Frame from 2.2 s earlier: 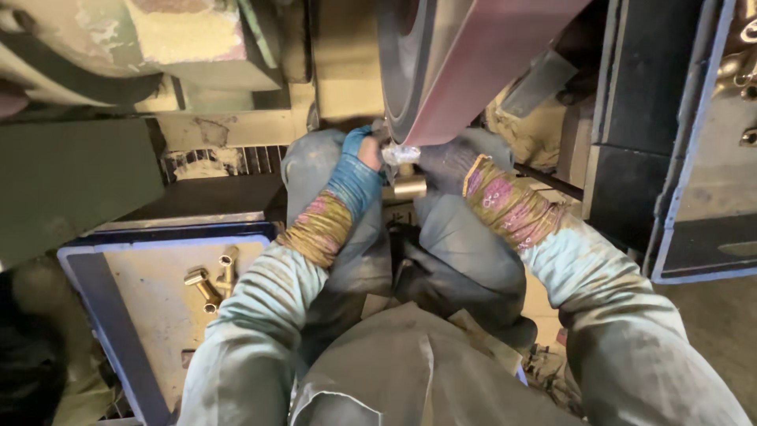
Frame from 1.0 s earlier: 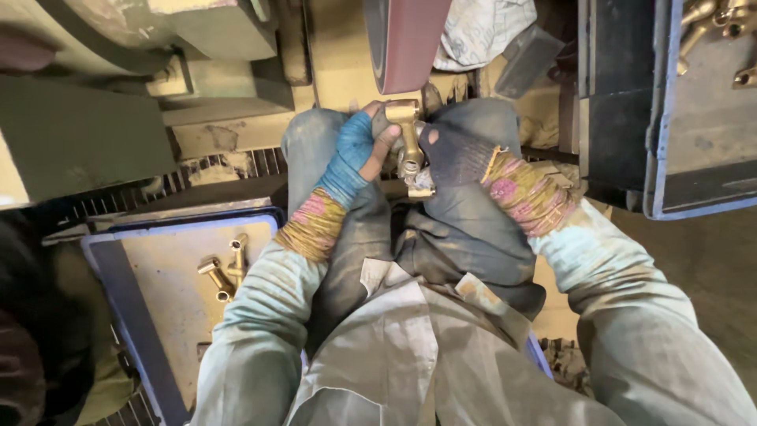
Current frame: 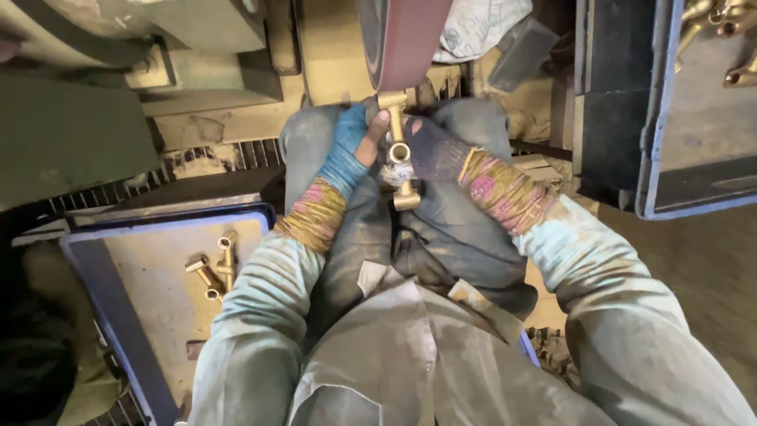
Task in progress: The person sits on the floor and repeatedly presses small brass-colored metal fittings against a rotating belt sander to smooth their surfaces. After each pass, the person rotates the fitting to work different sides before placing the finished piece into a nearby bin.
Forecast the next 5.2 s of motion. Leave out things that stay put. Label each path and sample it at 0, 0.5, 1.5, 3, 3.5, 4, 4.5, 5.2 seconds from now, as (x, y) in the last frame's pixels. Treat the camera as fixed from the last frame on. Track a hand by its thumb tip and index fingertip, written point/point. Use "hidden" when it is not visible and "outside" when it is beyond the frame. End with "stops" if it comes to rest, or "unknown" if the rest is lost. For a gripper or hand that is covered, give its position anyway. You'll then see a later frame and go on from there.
brass pipe fitting: (400, 151) (401, 134) (402, 153) (416, 206) (441, 73) (456, 49) (451, 74) (457, 136)
small gray pad: (373, 114) (374, 108) (382, 117) (340, 184) (375, 126) (396, 161) (388, 153) (382, 138)
left hand: (385, 115)/(388, 106) (386, 106)/(391, 108) (396, 122)/(397, 102) (348, 196)/(352, 172) (402, 137)/(396, 133) (410, 110)/(404, 117) (407, 108)/(404, 115) (411, 161)/(389, 133)
right hand: (387, 169)/(379, 142) (383, 145)/(374, 118) (389, 177)/(383, 152) (470, 174)/(430, 172) (420, 92)/(432, 75) (408, 76)/(424, 55) (406, 90)/(418, 73) (447, 158)/(454, 148)

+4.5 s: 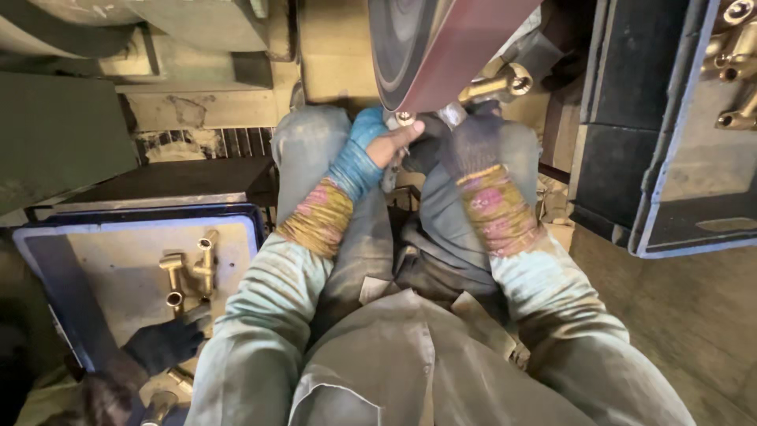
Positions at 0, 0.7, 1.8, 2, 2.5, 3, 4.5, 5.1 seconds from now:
brass pipe fitting: (468, 95) (468, 153) (503, 61) (505, 67) (457, 110) (429, 252) hidden (471, 121)
small gray pad: (393, 166) (391, 152) (398, 175) (397, 171) (386, 164) (377, 206) (395, 173) (400, 138)
left hand: (419, 123)/(414, 129) (418, 180)/(399, 147) (421, 125)/(416, 126) (420, 120)/(415, 125) (410, 124)/(404, 133) (393, 242)/(390, 197) (423, 125)/(417, 125) (426, 142)/(421, 137)
right hand: (420, 104)/(434, 88) (456, 183)/(463, 173) (416, 52)/(434, 23) (416, 64)/(434, 34) (430, 128)/(445, 101) (469, 205)/(466, 176) (412, 43)/(426, 15) (439, 129)/(451, 108)

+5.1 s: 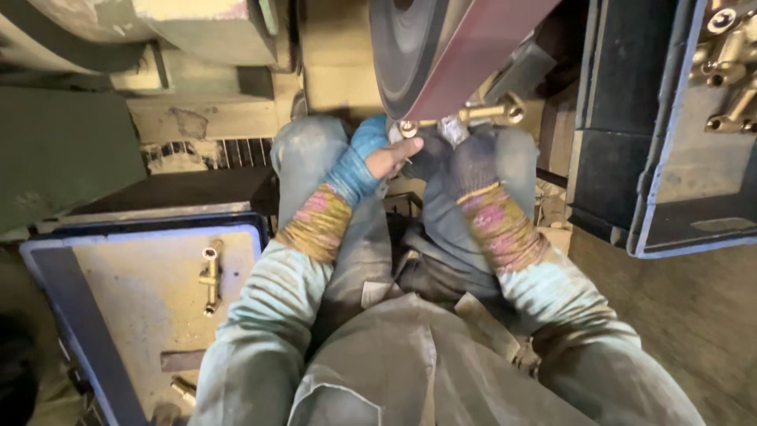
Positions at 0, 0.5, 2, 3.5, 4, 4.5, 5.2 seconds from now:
brass pipe fitting: (464, 116) (461, 174) (476, 100) (247, 283) stops
small gray pad: (394, 134) (385, 165) (394, 174) (175, 285) (256, 195) (267, 188) (404, 212)
left hand: (420, 136)/(415, 132) (408, 183)/(401, 169) (416, 128)/(413, 131) (203, 278)/(195, 277) (271, 203)/(259, 187) (281, 191)/(272, 178) (423, 229)/(418, 188)
right hand: (432, 124)/(443, 103) (456, 182)/(461, 160) (431, 119)/(438, 107) (525, 216)/(549, 210) unknown

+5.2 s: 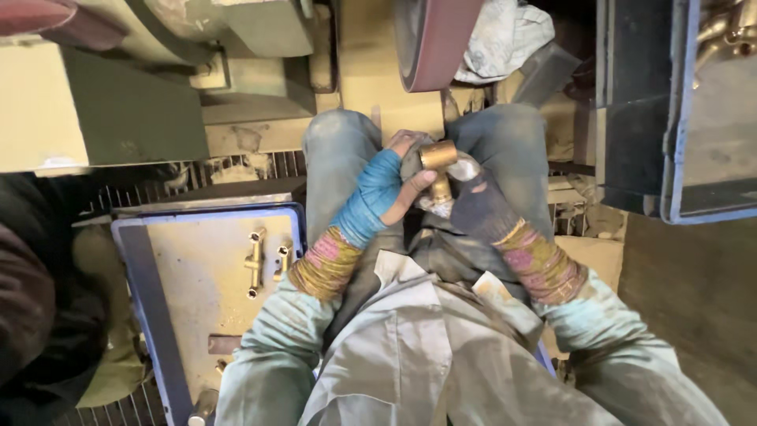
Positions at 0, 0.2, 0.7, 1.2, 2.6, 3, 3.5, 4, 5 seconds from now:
brass pipe fitting: (440, 180) (423, 167) (414, 136) (414, 144) (411, 142) (413, 132) (418, 141) (413, 148) (426, 158)
small gray pad: (413, 160) (399, 145) (396, 115) (394, 108) (389, 112) (390, 110) (395, 112) (394, 113) (393, 155)
left hand: (433, 174)/(423, 135) (414, 157)/(405, 122) (408, 117)/(407, 100) (407, 109)/(407, 113) (404, 113)/(398, 101) (400, 103)/(409, 105) (409, 109)/(412, 99) (405, 113)/(404, 107) (430, 163)/(403, 140)
right hand: (436, 190)/(440, 157) (431, 164)/(435, 136) (397, 149)/(395, 127) (406, 154)/(398, 136) (403, 156)/(401, 145) (403, 145)/(404, 136) (404, 151)/(401, 139) (399, 158)/(395, 144) (421, 188)/(421, 166)

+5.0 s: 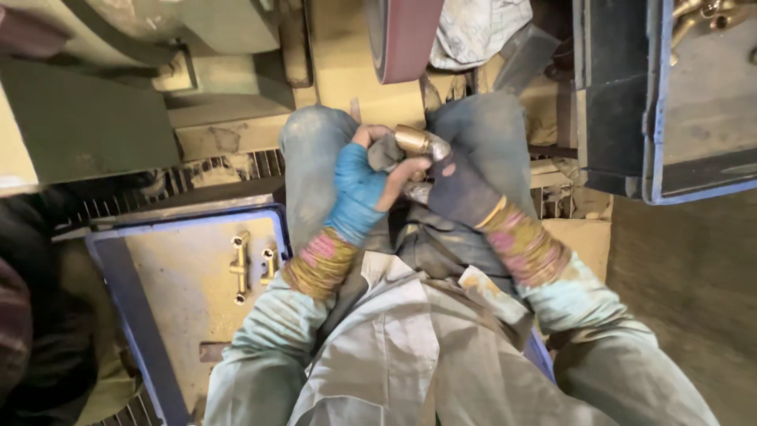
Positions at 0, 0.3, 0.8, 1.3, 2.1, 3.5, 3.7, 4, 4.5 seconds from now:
brass pipe fitting: (416, 156) (415, 142) (409, 144) (411, 117) (410, 140) (408, 142) (408, 136) (415, 154) (411, 224)
small gray pad: (383, 153) (387, 113) (384, 108) (385, 99) (391, 103) (384, 117) (385, 113) (380, 119) (340, 170)
left hand: (421, 161)/(394, 137) (402, 118)/(404, 93) (395, 105)/(401, 110) (396, 101)/(401, 98) (404, 109)/(406, 99) (392, 106)/(400, 109) (391, 103)/(400, 104) (383, 130)/(380, 116) (363, 191)/(359, 165)
right hand: (411, 187)/(412, 164) (414, 134)/(415, 118) (393, 144)/(392, 131) (390, 111)/(392, 107) (394, 150)/(393, 129) (394, 139)/(395, 133) (392, 127)/(388, 118) (430, 136)/(437, 114) (466, 206)/(421, 182)

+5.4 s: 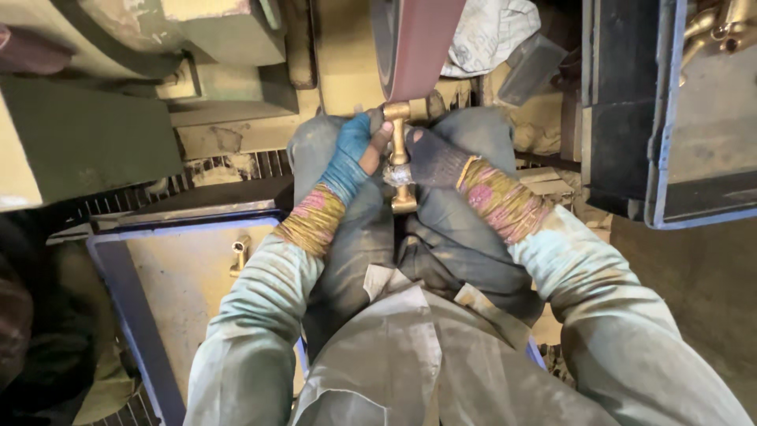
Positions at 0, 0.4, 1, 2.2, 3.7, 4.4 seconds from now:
brass pipe fitting: (400, 157) (402, 166) (403, 160) (405, 155) (410, 196) (406, 159)
small gray pad: (375, 121) (384, 128) (384, 124) (383, 114) (372, 164) (376, 125)
left hand: (390, 124)/(389, 117) (398, 131)/(401, 118) (397, 129)/(400, 114) (396, 115)/(401, 108) (389, 183)/(391, 147) (392, 131)/(394, 110)
right hand: (387, 174)/(384, 144) (386, 182)/(389, 153) (382, 163)/(389, 155) (395, 163)/(399, 147) (427, 181)/(432, 144) (399, 173)/(396, 140)

